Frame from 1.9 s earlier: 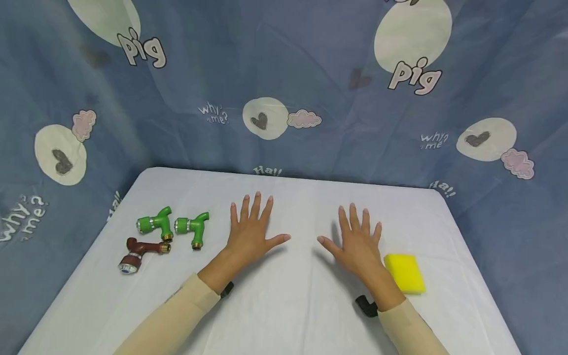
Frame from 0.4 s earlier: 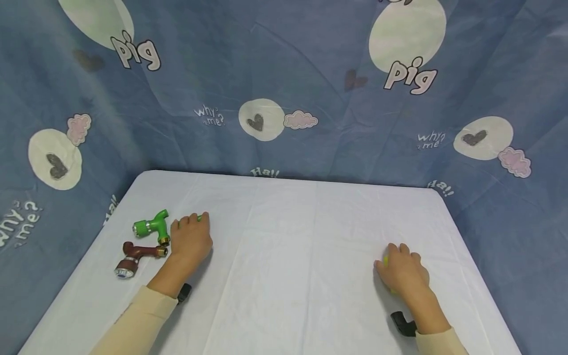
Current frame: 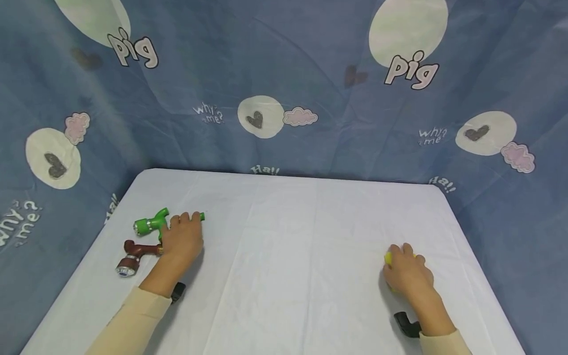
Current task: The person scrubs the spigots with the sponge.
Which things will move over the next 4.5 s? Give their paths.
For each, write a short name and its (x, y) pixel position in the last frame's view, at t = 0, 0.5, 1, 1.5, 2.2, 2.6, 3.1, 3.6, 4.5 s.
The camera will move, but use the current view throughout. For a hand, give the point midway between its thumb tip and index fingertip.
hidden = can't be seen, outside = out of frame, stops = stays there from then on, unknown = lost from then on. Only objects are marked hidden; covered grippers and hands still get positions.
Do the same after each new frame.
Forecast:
yellow sponge: (389, 258) (387, 259) (379, 253) (338, 244) (303, 243) (326, 226) (308, 240) (329, 225) (317, 235)
green spigot: (197, 219) (198, 226) (208, 219) (249, 221) (287, 238) (296, 235) (288, 231) (295, 230) (295, 232)
left hand: (188, 222) (181, 226) (193, 219) (235, 223) (280, 239) (282, 233) (283, 230) (282, 226) (283, 224)
right hand: (380, 256) (378, 256) (370, 244) (325, 237) (291, 245) (312, 228) (296, 243) (316, 228) (306, 238)

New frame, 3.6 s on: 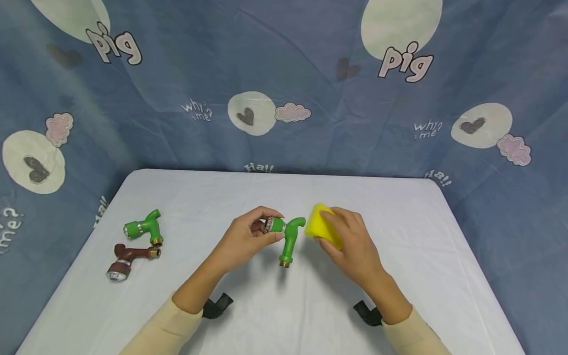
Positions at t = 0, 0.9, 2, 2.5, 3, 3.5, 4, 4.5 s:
yellow sponge: (322, 226) (309, 236) (317, 233) (306, 244) (318, 231) (305, 242) (326, 236) (319, 249)
green spigot: (288, 231) (288, 233) (291, 228) (286, 235) (286, 236) (286, 242) (294, 246) (292, 255)
left hand: (274, 227) (276, 225) (275, 218) (274, 223) (273, 227) (278, 233) (282, 238) (284, 247)
right hand: (310, 227) (300, 238) (310, 234) (297, 246) (307, 234) (293, 243) (312, 237) (306, 247)

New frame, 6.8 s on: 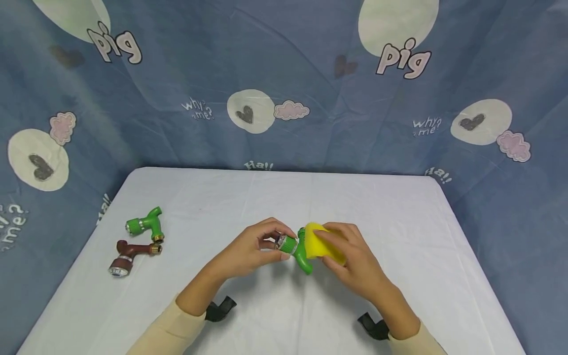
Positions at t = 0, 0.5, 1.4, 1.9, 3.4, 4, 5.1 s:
yellow sponge: (320, 244) (319, 246) (324, 250) (329, 243) (325, 239) (327, 239) (325, 232)
green spigot: (297, 248) (294, 250) (299, 254) (299, 255) (305, 256) (306, 252) (295, 222)
left hand: (284, 246) (282, 245) (284, 250) (282, 250) (289, 249) (291, 244) (276, 217)
right hand: (310, 245) (311, 248) (317, 250) (320, 243) (312, 241) (315, 238) (316, 232)

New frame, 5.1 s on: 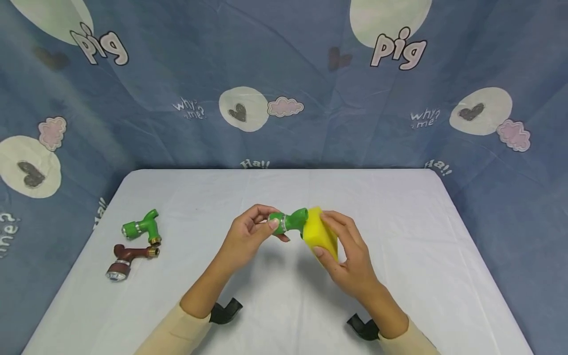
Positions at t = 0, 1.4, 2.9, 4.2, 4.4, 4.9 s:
yellow sponge: (319, 233) (301, 245) (293, 258) (329, 228) (327, 231) (319, 241)
green spigot: (290, 222) (288, 228) (288, 233) (297, 238) (294, 232) (301, 234)
left hand: (271, 218) (276, 228) (272, 230) (282, 239) (277, 233) (281, 232)
right hand: (310, 232) (292, 248) (284, 261) (318, 234) (317, 234) (309, 241)

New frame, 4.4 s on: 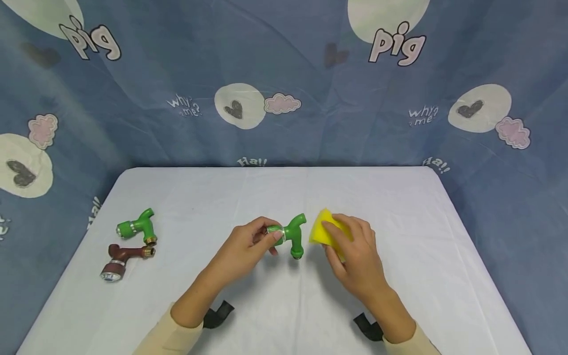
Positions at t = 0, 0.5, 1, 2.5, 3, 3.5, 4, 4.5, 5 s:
yellow sponge: (325, 230) (317, 240) (324, 252) (332, 274) (345, 271) (344, 268) (339, 268) (332, 273) (333, 273)
green spigot: (291, 233) (297, 234) (293, 229) (334, 222) (355, 211) stops
left hand: (275, 232) (278, 231) (273, 224) (311, 214) (335, 203) (333, 204) (248, 192) (119, 232) (129, 238)
right hand: (315, 233) (307, 240) (311, 249) (320, 271) (334, 267) (334, 265) (329, 266) (321, 271) (323, 271)

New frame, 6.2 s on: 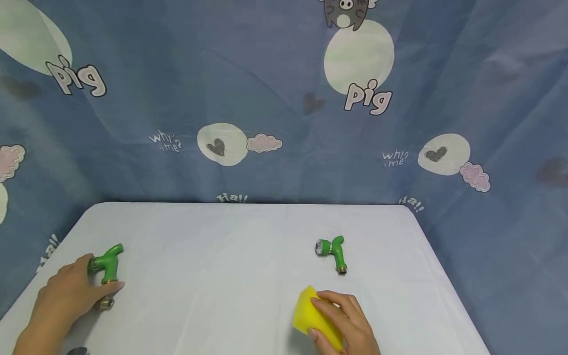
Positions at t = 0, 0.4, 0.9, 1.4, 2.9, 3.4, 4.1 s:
yellow sponge: (313, 316) (312, 312) (295, 311) (262, 307) (258, 310) (277, 293) (266, 314)
green spigot: (106, 262) (110, 259) (156, 251) (228, 280) (236, 301) (249, 305) (274, 279)
left hand: (98, 273) (103, 264) (158, 255) (219, 279) (242, 295) (240, 292) (252, 305)
right hand: (302, 313) (303, 311) (284, 310) (252, 309) (248, 313) (264, 295) (255, 315)

